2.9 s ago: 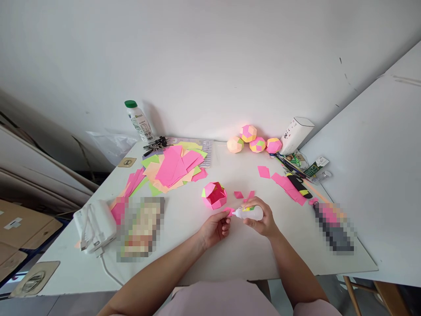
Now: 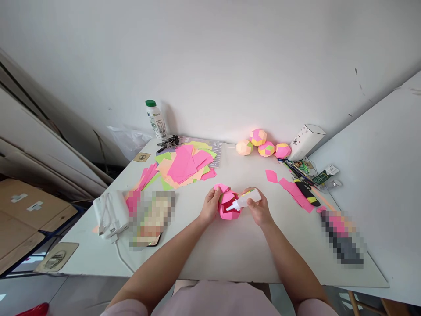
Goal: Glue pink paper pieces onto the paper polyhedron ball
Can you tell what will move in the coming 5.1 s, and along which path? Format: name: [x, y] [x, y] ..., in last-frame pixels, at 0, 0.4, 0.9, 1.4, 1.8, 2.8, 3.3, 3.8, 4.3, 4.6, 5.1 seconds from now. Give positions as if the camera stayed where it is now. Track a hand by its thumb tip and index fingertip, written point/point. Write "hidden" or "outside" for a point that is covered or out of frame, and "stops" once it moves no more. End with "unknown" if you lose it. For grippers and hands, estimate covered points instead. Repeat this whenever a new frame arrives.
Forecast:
unfinished pink paper polyhedron ball: [230, 206] [231, 208] [231, 210] [232, 211] [232, 213] [234, 214] stops
small white glue bottle: [246, 199] [244, 203] [244, 205] [245, 206] [245, 208] [245, 205] [245, 205] [260, 196] [253, 200] [249, 204] [249, 205]
small pink paper piece: [221, 188] [224, 191] [225, 193] [226, 193] [226, 194] [226, 194] [226, 195] [225, 194] [225, 194] [226, 196] [226, 197]
left hand: [220, 186]/[227, 189] [224, 190]/[231, 193] [224, 192]/[230, 195] [224, 193]/[231, 195] [225, 193]/[231, 195] [226, 193]/[231, 196] [225, 194]/[232, 196] [224, 193]/[230, 196] [223, 194]/[229, 195] [225, 197]/[231, 197] [226, 197]/[232, 197]
right hand: [247, 198]/[243, 194] [242, 205]/[242, 199] [241, 210]/[241, 202] [241, 210]/[242, 203] [241, 211]/[242, 204] [240, 208]/[242, 203] [239, 206]/[242, 204] [265, 187]/[254, 193] [256, 195]/[254, 199] [248, 201]/[251, 202] [246, 205]/[251, 198]

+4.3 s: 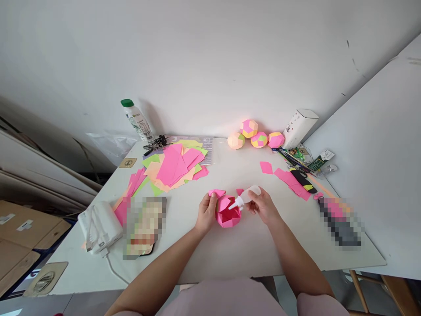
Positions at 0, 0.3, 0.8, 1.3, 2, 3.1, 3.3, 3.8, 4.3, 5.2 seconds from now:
small white glue bottle: [247, 196] [243, 200] [242, 201] [241, 202] [241, 203] [260, 185] [276, 178] stops
small pink paper piece: [217, 192] [219, 195] [219, 195] [219, 195] [219, 195] [215, 192] [211, 191] [217, 197] [217, 199] [239, 199]
left hand: [215, 193]/[223, 193] [218, 196]/[225, 194] [218, 196]/[225, 195] [218, 196]/[225, 195] [218, 196]/[225, 195] [212, 192]/[221, 192] [209, 191]/[216, 191] [217, 198]/[216, 205] [214, 193]/[210, 208] [225, 230]/[223, 193]
right hand: [249, 191]/[248, 194] [241, 197]/[245, 198] [239, 202]/[244, 194] [238, 202]/[244, 195] [237, 201]/[242, 196] [267, 181]/[259, 185] [280, 177]/[279, 179] [267, 181]/[274, 177] [265, 185]/[277, 175] [241, 203]/[240, 210]

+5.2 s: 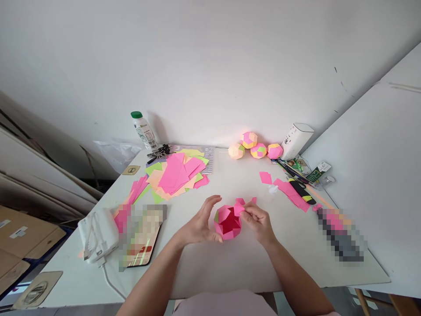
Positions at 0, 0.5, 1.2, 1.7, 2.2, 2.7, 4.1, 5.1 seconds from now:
right hand: [240, 212]/[239, 220] [242, 208]/[241, 211] [247, 205]/[246, 208] [246, 207]/[244, 207] [246, 207]/[242, 209] [242, 211]/[243, 218] [250, 207]/[245, 213] [246, 209]/[246, 217]

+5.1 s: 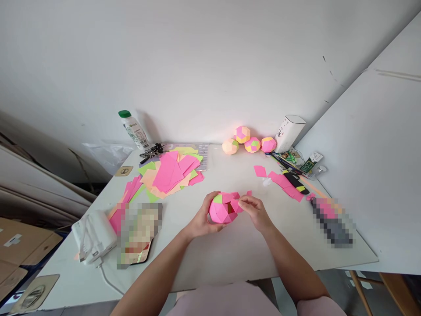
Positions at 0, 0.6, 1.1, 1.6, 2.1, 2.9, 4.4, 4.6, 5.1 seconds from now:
right hand: [239, 201]/[240, 209] [238, 204]/[242, 212] [238, 204]/[242, 212] [238, 202]/[238, 209] [235, 203]/[234, 203] [235, 203]/[235, 203] [236, 204]/[236, 205] [235, 205]/[236, 205] [235, 206]/[236, 210]

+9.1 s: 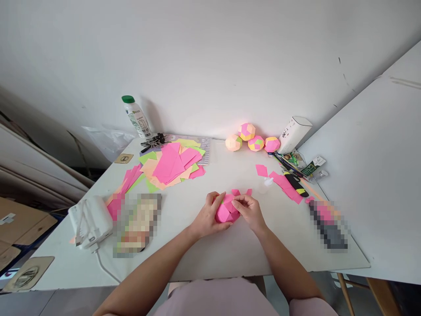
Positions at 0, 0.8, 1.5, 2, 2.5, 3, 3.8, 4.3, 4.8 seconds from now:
left hand: [232, 224]/[226, 192] [232, 224]/[229, 196] [231, 223]/[230, 197] [230, 223]/[230, 197] [231, 225]/[228, 197] [231, 223]/[228, 204] [231, 228]/[230, 199] stops
right hand: [233, 201]/[233, 202] [231, 204]/[235, 212] stops

